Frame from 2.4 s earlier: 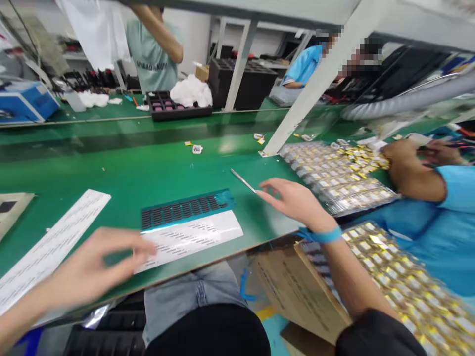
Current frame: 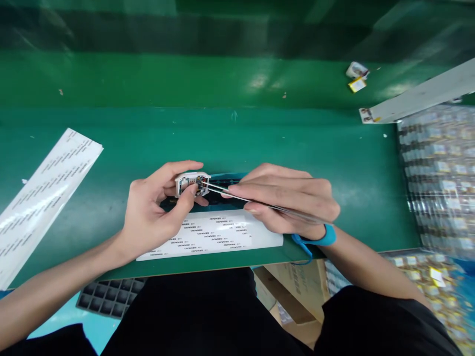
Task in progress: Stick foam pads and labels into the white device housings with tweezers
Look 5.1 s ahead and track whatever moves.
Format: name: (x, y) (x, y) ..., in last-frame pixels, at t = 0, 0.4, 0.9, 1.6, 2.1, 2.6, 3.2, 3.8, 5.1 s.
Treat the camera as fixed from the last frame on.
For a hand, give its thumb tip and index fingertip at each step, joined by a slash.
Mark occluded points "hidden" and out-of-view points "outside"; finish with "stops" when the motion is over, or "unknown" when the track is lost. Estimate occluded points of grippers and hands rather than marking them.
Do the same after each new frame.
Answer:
metal tweezers: (261, 203) (256, 200) (245, 201) (240, 222) (242, 215) (243, 220) (243, 225) hidden (355, 141)
white device housing with battery: (193, 185) (192, 187) (189, 186) (196, 202) (201, 205) (202, 206) (203, 205) (202, 209) hidden
left hand: (200, 185)/(204, 169) (197, 188)/(202, 167) (196, 184)/(201, 171) (200, 197)/(210, 192) (212, 199)/(216, 201) (215, 201)/(216, 198) (215, 204)/(212, 192) (206, 206)/(202, 205) (215, 226)/(226, 226)
right hand: (240, 204)/(224, 196) (235, 197)/(222, 188) (238, 210)/(222, 197) (217, 208)/(211, 203) (225, 191)/(215, 194) (255, 163)/(237, 154) (231, 200)/(219, 195) (218, 205)/(207, 198) (422, 71)/(290, 142)

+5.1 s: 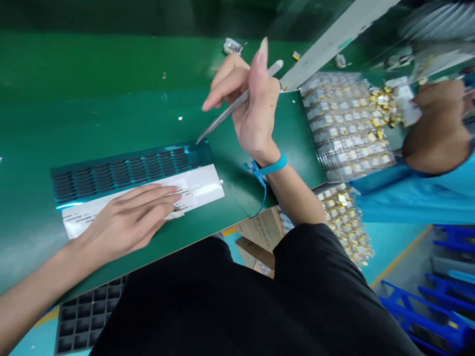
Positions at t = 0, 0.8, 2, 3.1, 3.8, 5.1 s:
metal tweezers: (239, 103) (212, 144) (194, 148) (185, 158) hidden (204, 174)
white device housing with battery: hidden hidden (140, 195) (139, 194) (189, 187) (120, 153)
left hand: (164, 212)/(176, 209) (161, 202)/(171, 203) (165, 202)/(171, 183) (162, 195)/(171, 181) (180, 186)/(189, 186) (129, 152)/(126, 155)
right hand: (250, 33)/(200, 115) (200, 133)/(201, 153) (180, 144)/(182, 159) (168, 164)/(166, 178) unknown

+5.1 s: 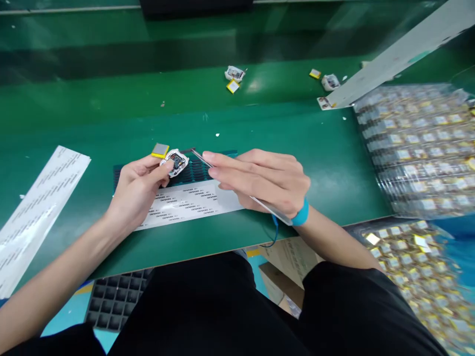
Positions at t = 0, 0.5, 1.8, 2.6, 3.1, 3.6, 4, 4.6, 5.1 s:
metal tweezers: (241, 188) (219, 206) (232, 194) (221, 205) (234, 201) (272, 167) (236, 209) (230, 205) (230, 209)
white device housing with battery: (175, 163) (165, 164) (172, 163) (142, 129) (124, 109) stops
white device housing with battery: (235, 73) (235, 73) (235, 73) (235, 73) (221, 79) (221, 98) (194, 181) (184, 186) (192, 196)
left hand: (177, 161)/(174, 163) (173, 165)/(166, 165) (179, 164)/(171, 166) (172, 93)/(157, 80) (207, 88)/(205, 79) (223, 99)/(225, 106) (197, 177)/(208, 170) (190, 177)/(198, 182) (200, 187)/(201, 190)
right hand: (219, 181)/(202, 183) (202, 195)/(190, 193) (210, 186)/(194, 186) (199, 197)/(197, 195) (211, 204)/(202, 188) (252, 167)/(229, 166) (198, 190)/(202, 172) (201, 186)/(199, 185) (215, 177)/(203, 175)

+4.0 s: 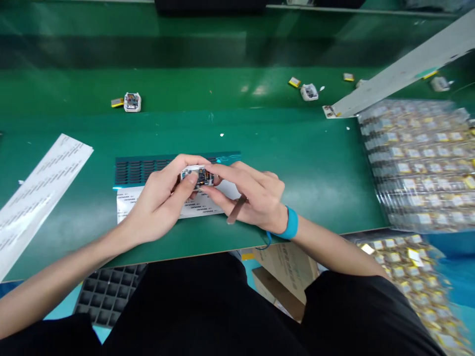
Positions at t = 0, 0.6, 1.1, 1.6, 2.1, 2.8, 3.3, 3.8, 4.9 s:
metal tweezers: (237, 208) (231, 204) (231, 208) (225, 208) (229, 209) (234, 177) (239, 168) (235, 170) (242, 147)
white device housing with battery: (197, 177) (187, 182) (193, 192) (192, 188) (195, 193) (199, 193) (207, 189) hidden (212, 196)
left hand: (200, 173)/(212, 167) (193, 173)/(200, 179) (202, 184)/(203, 187) (199, 186)/(195, 180) (199, 191)/(192, 193) (203, 195)/(210, 187) (207, 190)/(212, 176) unknown
right hand: (201, 187)/(206, 169) (203, 184)/(201, 182) (217, 176)/(206, 173) (216, 187)/(205, 178) (209, 187)/(202, 182) (203, 188)/(216, 199) (217, 174)/(230, 192) (220, 189)/(228, 193) (214, 160)/(222, 175)

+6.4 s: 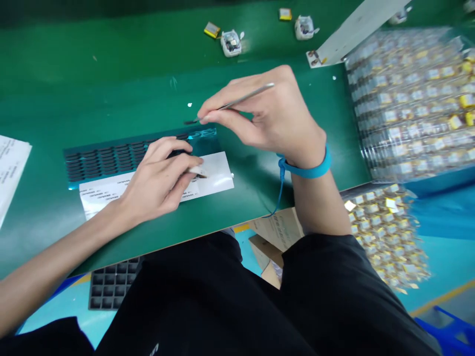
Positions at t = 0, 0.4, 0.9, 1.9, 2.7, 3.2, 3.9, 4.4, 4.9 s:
metal tweezers: hidden (216, 158) (201, 185) (187, 206) (189, 200) (202, 187) (193, 171) (184, 171) (186, 180)
white device housing with battery: (194, 172) hidden (65, 136) (79, 144) (77, 138) (76, 134) (23, 36) outside outside
white device housing with battery: (231, 43) (231, 43) (231, 43) (231, 43) (231, 43) (231, 43) (231, 43) (182, 30) hidden
left hand: (191, 171)/(203, 170) (126, 135)/(129, 134) (133, 147)/(115, 157) (136, 150)/(119, 164) (138, 144)/(124, 159) (140, 143)/(120, 160) (106, 86)/(60, 65) (179, 39)/(181, 36) (163, 46)/(153, 46)

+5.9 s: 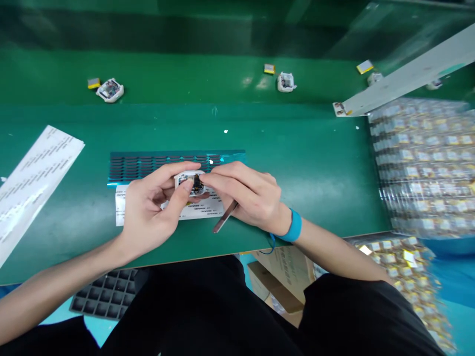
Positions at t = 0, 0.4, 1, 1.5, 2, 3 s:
left hand: (193, 182)/(203, 170) (192, 182)/(197, 175) (193, 190)/(203, 175) (193, 187)/(206, 178) (194, 185)/(201, 180) (200, 187)/(195, 184)
right hand: (217, 181)/(201, 180) (210, 182)/(199, 181) (209, 186)/(198, 179) (211, 185)/(199, 180) (212, 183)/(201, 183) (219, 188)/(203, 179)

